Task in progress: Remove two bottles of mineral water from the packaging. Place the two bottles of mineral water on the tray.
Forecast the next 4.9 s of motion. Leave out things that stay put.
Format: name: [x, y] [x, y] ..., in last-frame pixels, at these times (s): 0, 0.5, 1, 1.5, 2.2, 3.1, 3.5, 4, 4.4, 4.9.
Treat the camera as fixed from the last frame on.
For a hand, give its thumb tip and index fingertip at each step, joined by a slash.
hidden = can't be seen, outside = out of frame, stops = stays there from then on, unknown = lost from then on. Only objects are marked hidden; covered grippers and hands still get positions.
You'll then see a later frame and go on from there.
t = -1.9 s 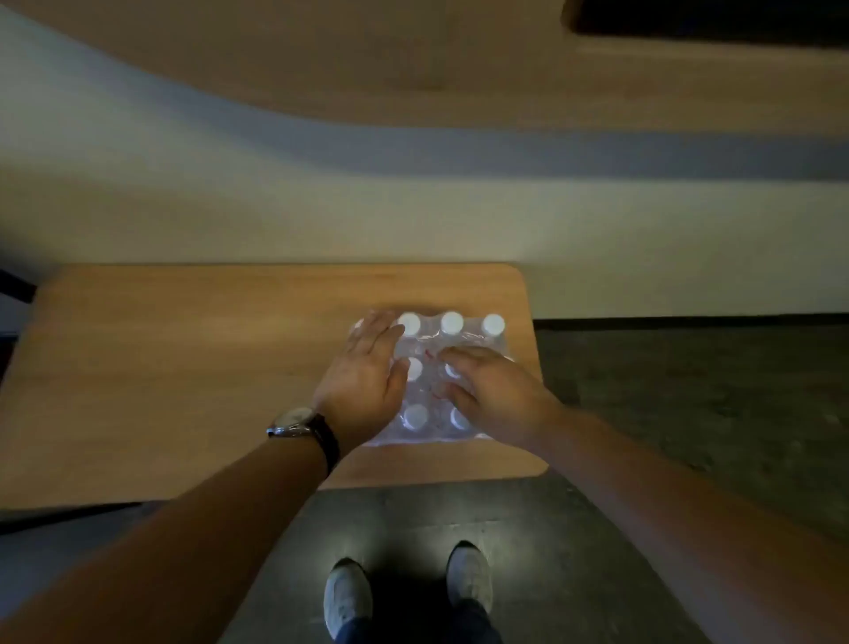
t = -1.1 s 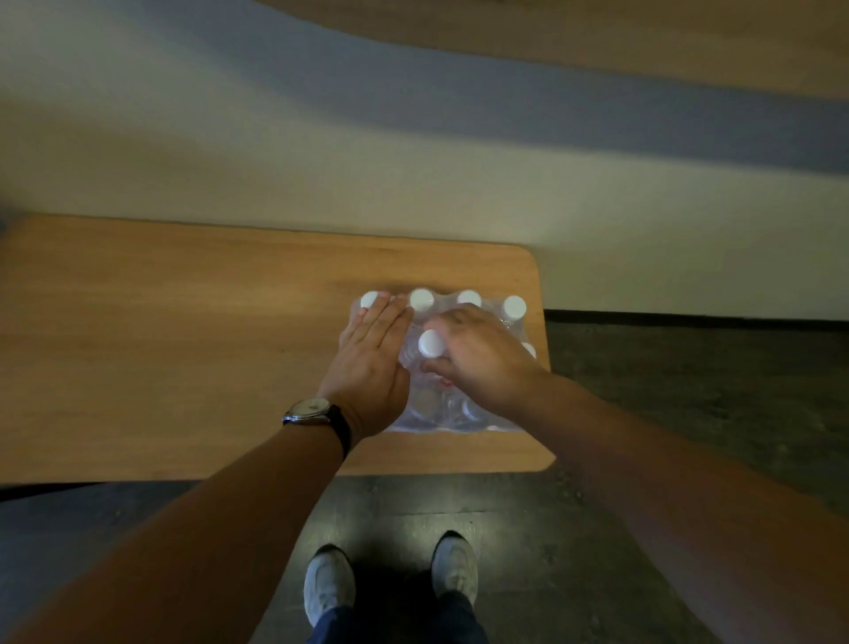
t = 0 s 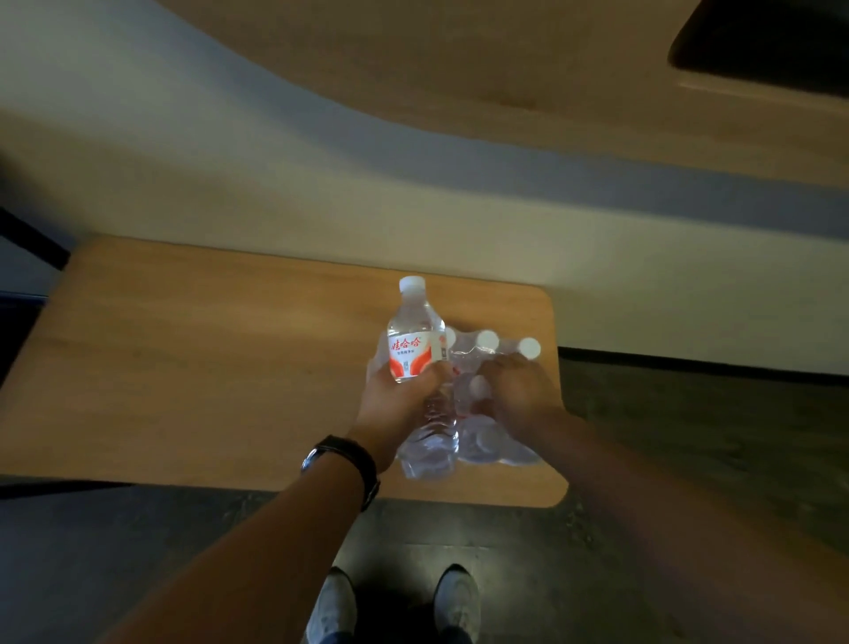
water bottle with red and white label: [421, 378] [409, 383] outside hidden hidden hidden hidden outside outside outside
water bottle with red and white label: [475, 400] [526, 349] [78, 595] hidden hidden hidden hidden outside outside outside
left hand: [449, 370]/[441, 365] [441, 378]/[424, 374] outside unknown
right hand: [472, 402]/[483, 375] [570, 269]/[562, 264] unknown

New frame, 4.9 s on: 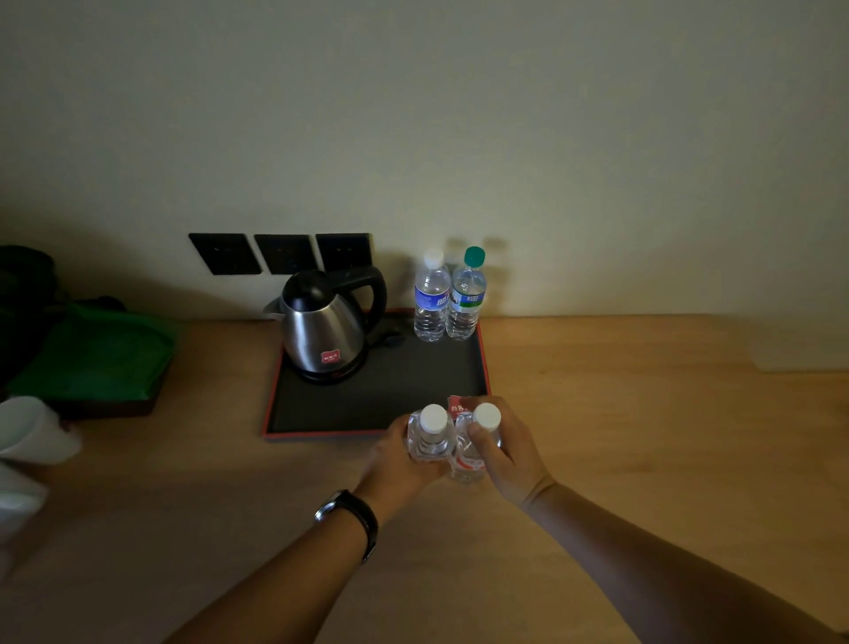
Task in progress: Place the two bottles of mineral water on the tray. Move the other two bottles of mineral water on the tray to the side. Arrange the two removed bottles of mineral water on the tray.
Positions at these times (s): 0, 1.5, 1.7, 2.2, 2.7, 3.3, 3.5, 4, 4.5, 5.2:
water bottle with blue label and white cap: [431, 299] [431, 299] [431, 299] [433, 295] [462, 284] [721, 384] [768, 435] stops
water bottle with green cap: [466, 296] [466, 296] [466, 296] [466, 299] [491, 302] [734, 412] [761, 465] [786, 471] stops
left hand: [455, 465]/[429, 418] [465, 349]/[443, 325] [455, 296]/[442, 268] [444, 274]/[439, 260] [480, 257]/[475, 244] [749, 368]/[750, 351] [797, 420]/[792, 401] [769, 394]/[748, 357] [501, 359]/[495, 334] [449, 439]/[456, 418]
right hand: [471, 414]/[465, 404] [474, 350]/[470, 339] [468, 307]/[472, 280] [462, 275]/[473, 256] [499, 265]/[514, 251] [788, 374]/[826, 365] [831, 430]/outside [787, 398]/[817, 374] [504, 385]/[498, 357] [469, 441]/[474, 421]

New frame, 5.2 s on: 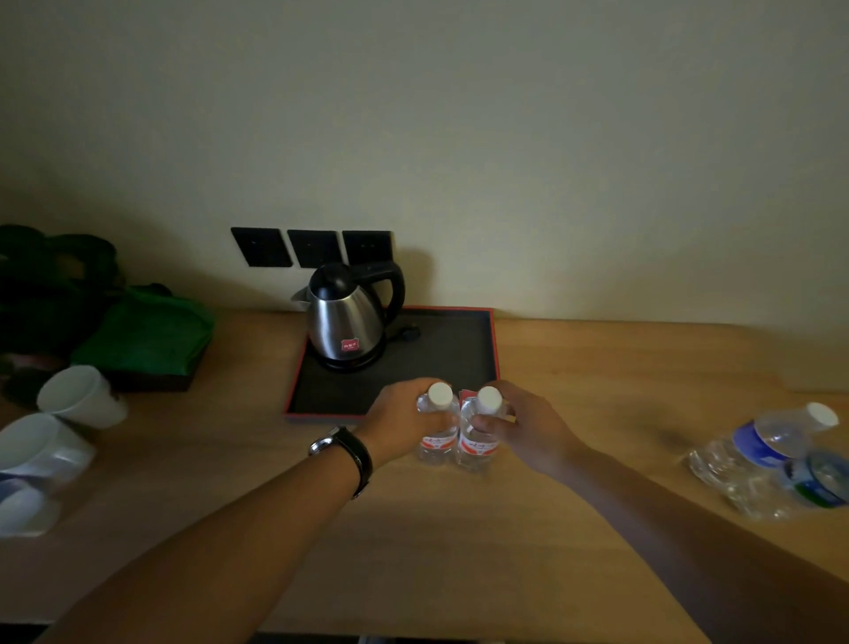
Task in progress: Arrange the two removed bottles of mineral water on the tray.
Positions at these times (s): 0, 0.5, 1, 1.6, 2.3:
water bottle with red and white label: [436, 428] [443, 328] [451, 296] stops
water bottle with red and white label: [480, 432] [482, 334] [483, 298] stops
left hand: [453, 420]/[460, 398] [461, 299]/[457, 284] [467, 270]/[461, 260] [461, 269]/[452, 254] [468, 270]/[448, 242]
right hand: [472, 422]/[477, 403] [477, 305]/[482, 290] [483, 271]/[486, 258] [477, 268]/[480, 254] [477, 266]/[495, 237]

